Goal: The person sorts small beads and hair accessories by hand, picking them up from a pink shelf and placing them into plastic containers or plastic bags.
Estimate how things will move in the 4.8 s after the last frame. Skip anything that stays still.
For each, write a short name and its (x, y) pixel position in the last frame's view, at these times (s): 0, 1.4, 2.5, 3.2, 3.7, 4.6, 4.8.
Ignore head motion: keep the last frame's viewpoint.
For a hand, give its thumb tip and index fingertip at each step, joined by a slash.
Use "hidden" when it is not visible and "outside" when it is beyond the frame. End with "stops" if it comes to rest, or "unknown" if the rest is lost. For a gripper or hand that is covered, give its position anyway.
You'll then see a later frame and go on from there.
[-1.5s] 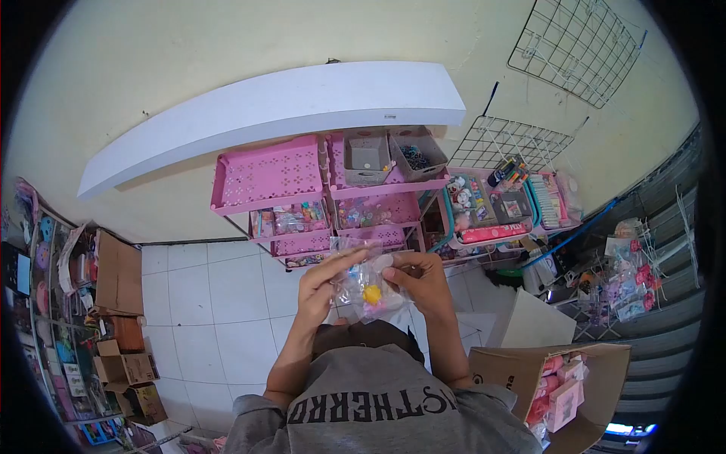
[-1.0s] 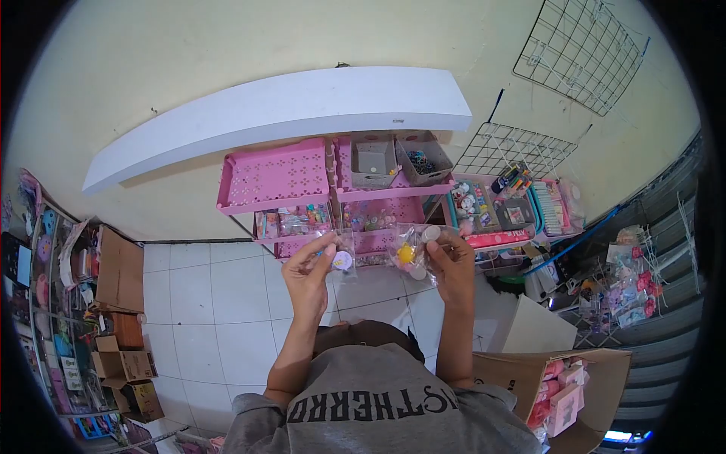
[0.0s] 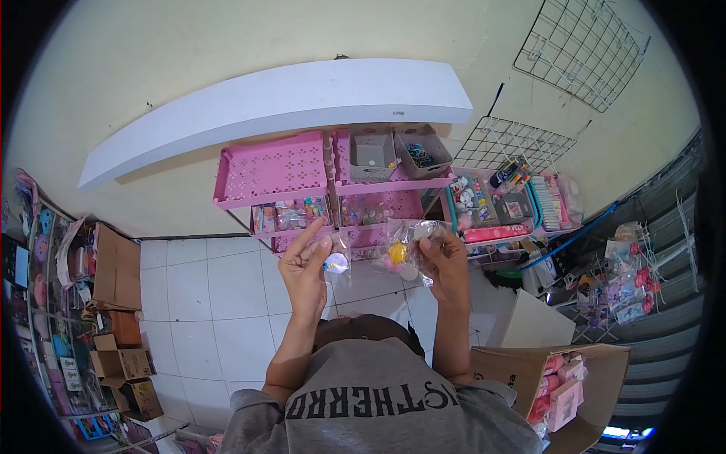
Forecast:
bunch of clear accessory packets with a yellow charm: (408, 251) (371, 278) (398, 242) (388, 197) (381, 224) (397, 237) (410, 238)
clear packet with blue charm and lilac disc: (336, 260) (356, 229) (319, 172) (377, 221) (368, 218) (367, 251) (350, 225)
left hand: (331, 243)/(316, 219) (343, 212)/(319, 167) (312, 155)/(312, 153) (354, 208)/(364, 194) (344, 209)/(350, 193) (362, 228)/(378, 223) (347, 230)/(356, 217)
right hand: (422, 243)/(422, 231) (377, 269)/(370, 231) (412, 233)/(408, 205) (408, 194)/(410, 178) (406, 231)/(407, 227) (420, 219)/(406, 209) (430, 223)/(420, 215)

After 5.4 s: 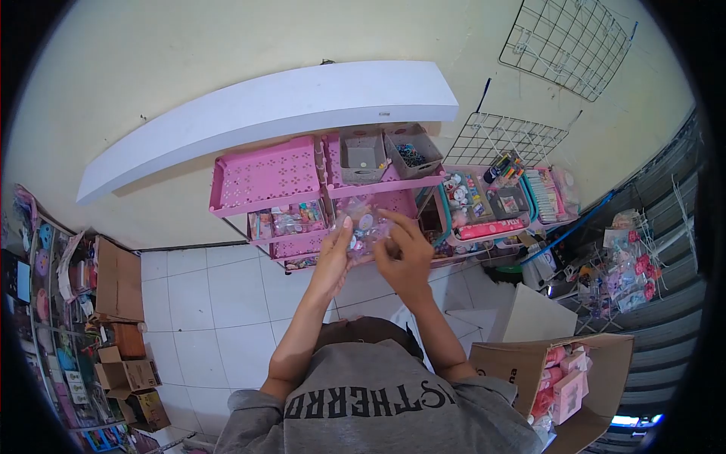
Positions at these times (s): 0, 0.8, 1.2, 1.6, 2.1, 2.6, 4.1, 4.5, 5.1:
bunch of clear accessory packets with a yellow charm: (382, 239) (358, 266) (356, 261) (357, 262) (371, 273) (353, 256) (364, 228) (363, 233) (347, 251)
left hand: (347, 218)/(366, 217) (365, 261)/(369, 255) (371, 270)/(373, 254) (366, 257)/(368, 252) (366, 263)/(370, 264) (352, 248)/(353, 251) (352, 227)/(357, 230) (357, 221)/(363, 229) (344, 244)/(347, 247)
right hand: (380, 238)/(385, 232) (364, 262)/(365, 228) (369, 255)/(360, 236) (376, 252)/(374, 226) (382, 264)/(385, 251) (387, 248)/(386, 242) (379, 216)/(379, 213) (367, 222)/(370, 217) (357, 214)/(358, 204)

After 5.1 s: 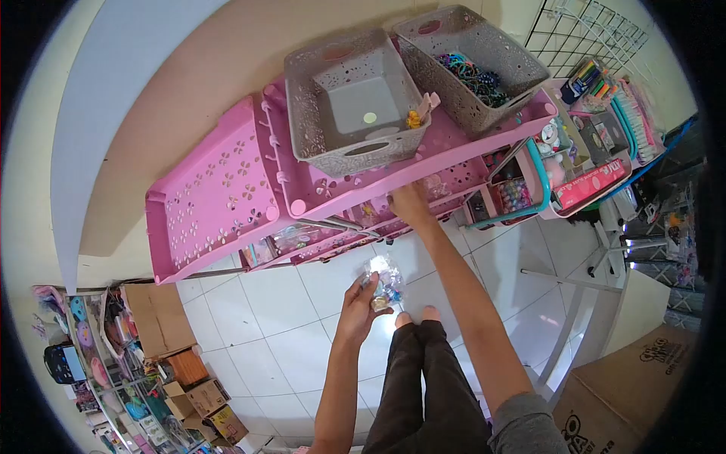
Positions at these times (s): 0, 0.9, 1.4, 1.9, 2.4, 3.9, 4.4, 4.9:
bunch of clear accessory packets with a yellow charm: (382, 284) (393, 255) (377, 266) (366, 294) (355, 288) (362, 283) stops
left hand: (374, 275)/(382, 274) (375, 257)/(384, 248) (389, 270)/(390, 257) (356, 290)/(367, 282) (343, 286)/(353, 278) (347, 284)/(371, 271) (352, 285)/(363, 273) (358, 282)/(364, 275)
right hand: (389, 195)/(387, 179) (420, 238)/(422, 234) (402, 235)/(386, 255) (379, 249)/(359, 252) (371, 231)/(365, 209) (380, 268)/(383, 267) stops

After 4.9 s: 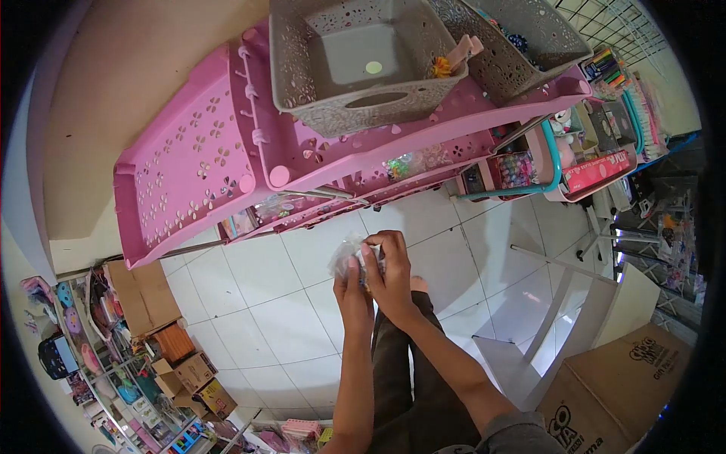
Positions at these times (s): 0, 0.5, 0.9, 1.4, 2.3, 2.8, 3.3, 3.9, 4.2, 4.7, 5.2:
bunch of clear accessory packets with a yellow charm: (354, 261) (348, 268) (352, 258) (386, 256) (425, 290) (443, 232) (360, 24) (374, 35) (371, 36) (361, 38) (361, 38)
grey plastic basket with a clip on its rim: (361, 61) (361, 61) (361, 61) (361, 61) (361, 61) (361, 61) (354, 50) (375, 65) (369, 57) (368, 49) (363, 53)
small clear packet with a round label: hidden hidden (385, 179) (392, 259) hidden hidden hidden hidden hidden hidden hidden
left hand: (349, 260)/(356, 251) (334, 265)/(345, 257) (339, 256)/(347, 248) (379, 259)/(383, 246) (424, 333)/(406, 262) (377, 300)/(346, 129) (355, 147)/(347, 134) (343, 64)/(343, 52) (321, 51)/(331, 43) (287, 30)/(309, 26) (370, 258)/(395, 251)
right hand: (371, 248)/(373, 241) (381, 177)/(374, 167) (408, 179)/(408, 164) (399, 271)/(408, 246) (444, 383)/(448, 232) (505, 231)/(501, 166) outside outside (569, 34)/(534, 8) (579, 181)/(563, 160) (424, 144)/(415, 134)

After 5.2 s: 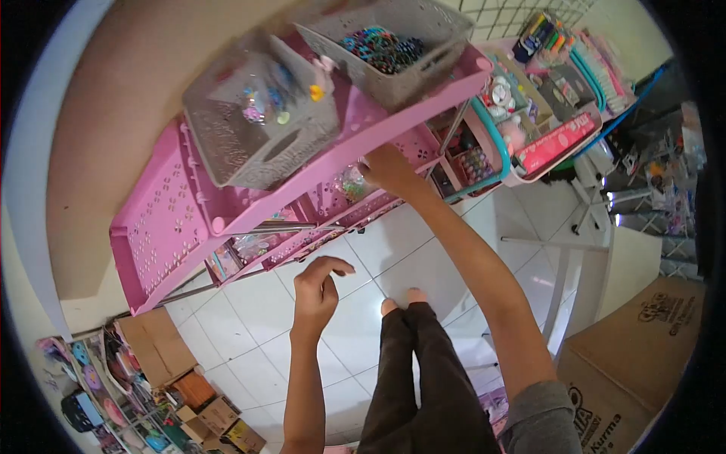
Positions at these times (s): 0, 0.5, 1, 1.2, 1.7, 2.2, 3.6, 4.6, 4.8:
clear packet with a pink charm: hidden hidden (343, 210) (333, 206) (320, 267) (324, 285) (333, 292) (308, 315) (319, 307)
clear packet with a pink and orange charm: hidden hidden (356, 205) (353, 196) (387, 256) (388, 278) (347, 290) hidden hidden
left hand: (325, 278)/(345, 268) (320, 252)/(323, 237) (333, 217)/(335, 208) (331, 216)/(333, 208) (324, 273)/(323, 259) (329, 303)/(328, 289) (320, 287)/(330, 264) (299, 309)/(306, 300) (309, 301)/(319, 293)
right hand: (365, 165)/(355, 158) (319, 166)/(316, 160) (350, 191)/(347, 191) (360, 174)/(354, 171) (387, 233)/(377, 218) (399, 253)/(383, 240) (378, 291)/(391, 258) (364, 166)/(362, 144) (356, 178)/(353, 157)

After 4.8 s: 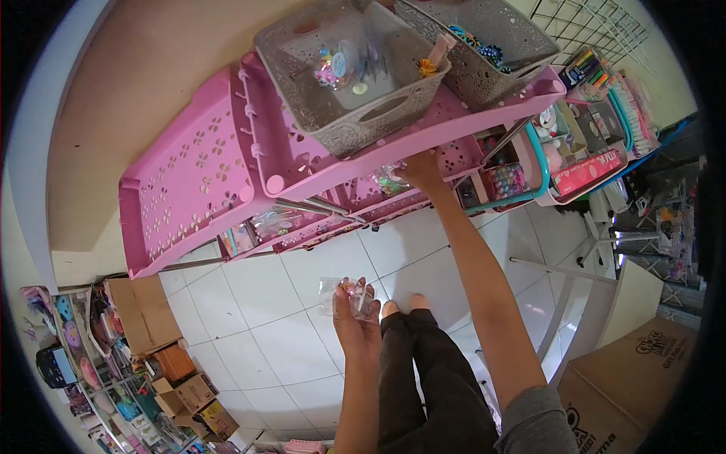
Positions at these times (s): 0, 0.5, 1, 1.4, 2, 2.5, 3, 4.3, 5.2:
clear packet with a pink charm: (346, 297) (351, 291) (347, 261) (354, 261) (344, 277) (364, 264) (375, 259) (372, 261) (371, 287)
clear packet with a blue charm: hidden hidden (392, 252) (366, 264) (357, 285) (372, 275) (382, 273) (383, 272) hidden
clear packet with a green charm: hidden hidden hidden hidden hidden hidden hidden (408, 168) (383, 284)
left hand: (337, 290)/(348, 283) (340, 282)/(352, 275) (334, 252)/(348, 243) (333, 258)/(359, 239) (343, 272)/(349, 262) (366, 256)/(372, 250) (356, 249)/(390, 241) (379, 259)/(383, 249) (390, 297)/(378, 262)
right hand: (395, 171)/(396, 150) (381, 157)/(384, 142) (410, 229)/(411, 218) (372, 251)/(375, 245) (401, 175)/(396, 148) (396, 188)/(393, 177) (409, 267)/(402, 268) (417, 154)/(416, 146) (397, 278)/(398, 269)

